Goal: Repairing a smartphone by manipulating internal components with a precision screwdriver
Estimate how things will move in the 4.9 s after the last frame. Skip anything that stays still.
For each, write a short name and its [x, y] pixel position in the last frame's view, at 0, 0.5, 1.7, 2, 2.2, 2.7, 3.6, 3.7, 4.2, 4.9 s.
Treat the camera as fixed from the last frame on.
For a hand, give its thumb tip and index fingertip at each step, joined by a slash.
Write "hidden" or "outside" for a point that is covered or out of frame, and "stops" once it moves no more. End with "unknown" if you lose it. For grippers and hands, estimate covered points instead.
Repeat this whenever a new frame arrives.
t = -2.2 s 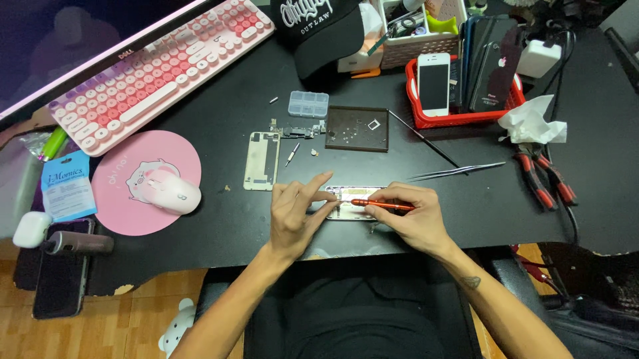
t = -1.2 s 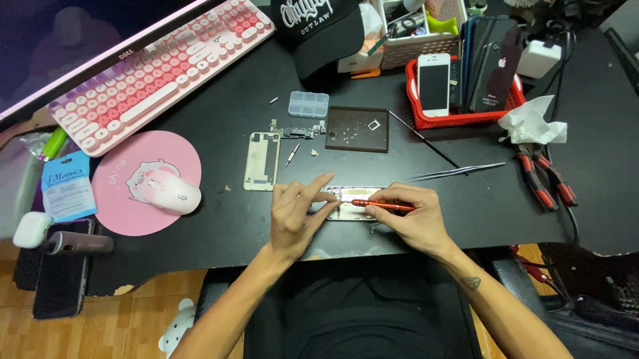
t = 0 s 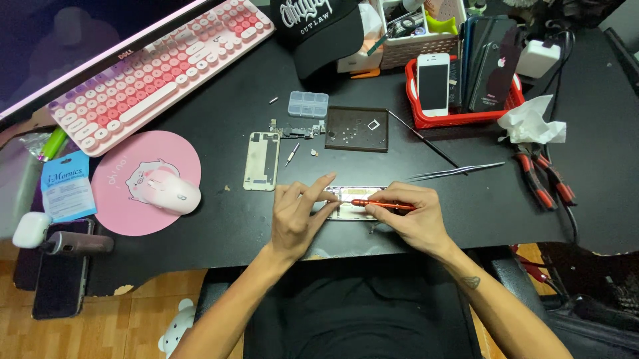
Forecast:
red precision screwdriver: [377, 204] [377, 204] [377, 205] [383, 200] [381, 201] [375, 208] [373, 205] [373, 204] [375, 200] [399, 185]
left hand: [337, 197]/[334, 174] [337, 197]/[334, 175] [337, 199]/[334, 176] [334, 194]/[320, 164] [322, 182]/[303, 155] [316, 179]/[313, 159] [326, 186]/[328, 173] [326, 186]/[327, 173] [321, 193]/[327, 167] [333, 206]/[315, 155]
right hand: [367, 206]/[368, 201] [367, 207]/[368, 202] [366, 206]/[367, 201] [372, 201]/[373, 198] [371, 202]/[372, 199] [363, 210]/[365, 207] [363, 207]/[363, 203] [364, 205]/[364, 202] [365, 201]/[364, 197] [364, 210]/[402, 213]

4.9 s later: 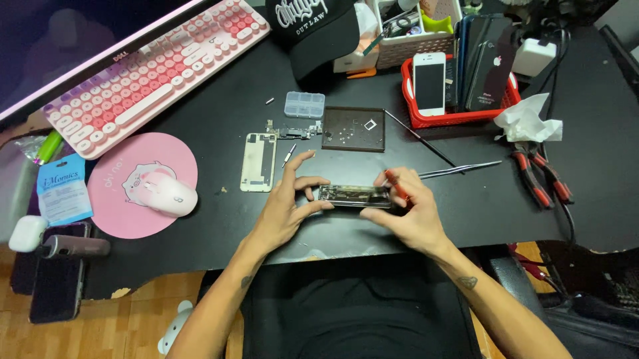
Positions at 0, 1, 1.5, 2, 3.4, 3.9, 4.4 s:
red precision screwdriver: [396, 185] [382, 195] [380, 200] stops
left hand: [331, 207]/[313, 156] [336, 241]/[329, 165] stops
right hand: [362, 211]/[400, 213] [380, 194]/[383, 204] [377, 199]/[376, 201] stops

